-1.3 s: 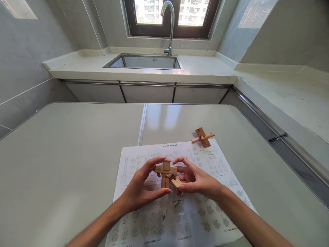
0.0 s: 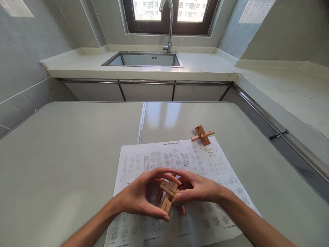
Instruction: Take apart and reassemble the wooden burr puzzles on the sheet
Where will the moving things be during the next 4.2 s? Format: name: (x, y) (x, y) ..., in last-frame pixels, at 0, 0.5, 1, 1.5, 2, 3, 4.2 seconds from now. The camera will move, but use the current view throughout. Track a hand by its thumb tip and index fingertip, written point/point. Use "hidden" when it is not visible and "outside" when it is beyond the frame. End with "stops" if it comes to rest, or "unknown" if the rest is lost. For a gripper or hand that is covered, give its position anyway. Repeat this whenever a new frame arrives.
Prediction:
light wooden burr puzzle: (170, 193) (170, 190) (171, 185) (166, 173) (167, 173) (183, 150) (198, 142)
left hand: (170, 228)/(178, 173) (173, 223)/(179, 173) (175, 212)/(178, 175) (172, 191)/(167, 163) (174, 192)/(168, 163) (167, 176)/(162, 153) (164, 171)/(163, 159)
right hand: (175, 203)/(163, 185) (172, 190)/(169, 184) (173, 178)/(167, 180) (171, 174)/(168, 170) (172, 173)/(174, 177) (188, 149)/(188, 158) (196, 145)/(195, 147)

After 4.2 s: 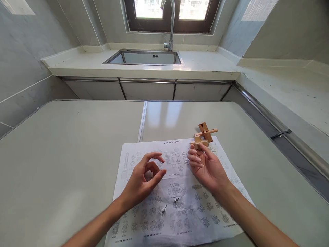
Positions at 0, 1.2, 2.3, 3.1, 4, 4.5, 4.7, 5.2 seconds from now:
left hand: (165, 170)/(163, 157) (164, 169)/(165, 158) (171, 187)/(176, 176) (170, 184)/(174, 179) stops
right hand: (197, 143)/(196, 146) (191, 151)/(194, 151) (190, 150)/(193, 151) (188, 151)/(192, 153) (198, 142)/(198, 147) (199, 141)/(199, 147) stops

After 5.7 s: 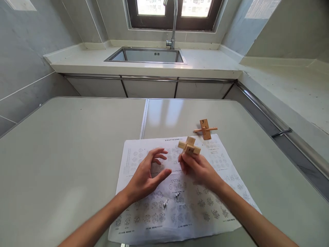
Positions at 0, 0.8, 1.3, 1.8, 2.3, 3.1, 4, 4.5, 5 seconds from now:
light wooden burr puzzle: (189, 146) (171, 175) (168, 165) (168, 164) (168, 164) (171, 159) (172, 164) stops
left hand: (170, 170)/(167, 151) (175, 197)/(174, 163) (174, 178)/(170, 160) (174, 177)/(169, 158) (173, 179)/(168, 153) (168, 165)/(165, 167) (168, 171)/(165, 172) stops
right hand: (182, 153)/(180, 164) (173, 181)/(172, 187) (173, 169)/(172, 167) (174, 171)/(173, 162) (175, 169)/(175, 162) (177, 165)/(176, 158) (175, 180)/(171, 153) (172, 179)/(173, 159) (173, 180)/(172, 157)

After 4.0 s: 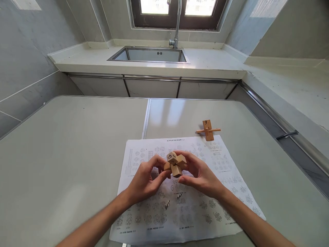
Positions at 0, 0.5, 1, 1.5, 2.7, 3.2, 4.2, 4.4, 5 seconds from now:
left hand: (170, 171)/(167, 172) (171, 172)/(169, 174) (169, 173)/(168, 173) (169, 172)/(167, 173) (169, 167)/(164, 169) (171, 168)/(166, 170) (172, 172)/(168, 174) (171, 172)/(167, 172) (168, 168)/(160, 171)
right hand: (177, 181)/(173, 153) (174, 180)/(175, 159) (175, 180)/(174, 157) (182, 168)/(174, 156) (174, 188)/(176, 177) (173, 178)/(172, 159) (181, 173)/(177, 157) (177, 180)/(179, 156) (190, 160)/(188, 159)

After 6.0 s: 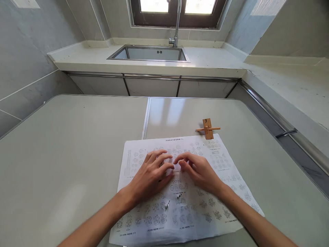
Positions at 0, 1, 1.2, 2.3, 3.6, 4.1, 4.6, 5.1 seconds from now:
dark wooden cross puzzle: (208, 128) (208, 128) (207, 128) (201, 132) (171, 171) (171, 169) (171, 169) (169, 166)
left hand: (172, 173)/(175, 170) (147, 147)/(149, 147) (151, 151)/(153, 148) (166, 168)/(170, 167) (180, 201)/(173, 154) (179, 198)/(173, 152) (178, 194)/(173, 152) (177, 185)/(173, 150)
right hand: (179, 161)/(176, 165) (202, 138)/(207, 129) (207, 138)/(205, 128) (202, 141)/(201, 146) (180, 169)/(178, 172) (181, 165)/(178, 169) (182, 164)/(179, 168) (180, 168)/(175, 161)

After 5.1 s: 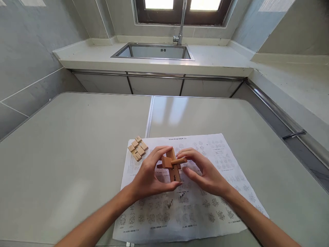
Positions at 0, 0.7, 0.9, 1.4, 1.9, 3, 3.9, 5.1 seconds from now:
dark wooden cross puzzle: (173, 165) (175, 168) (175, 169) (175, 168) (175, 169) (181, 175) (170, 161) (191, 159)
left hand: (180, 184)/(176, 149) (182, 192)/(180, 153) (182, 191)/(181, 153) (182, 192)/(181, 153) (182, 192)/(181, 154) (183, 188)/(188, 162) (171, 175)/(166, 145) (189, 152)/(182, 141)
right hand: (183, 167)/(178, 160) (182, 165)/(181, 165) (183, 165)/(181, 166) (183, 164)/(181, 165) (183, 164)/(181, 165) (179, 187)/(181, 154) (180, 180)/(174, 152) (184, 168)/(186, 147)

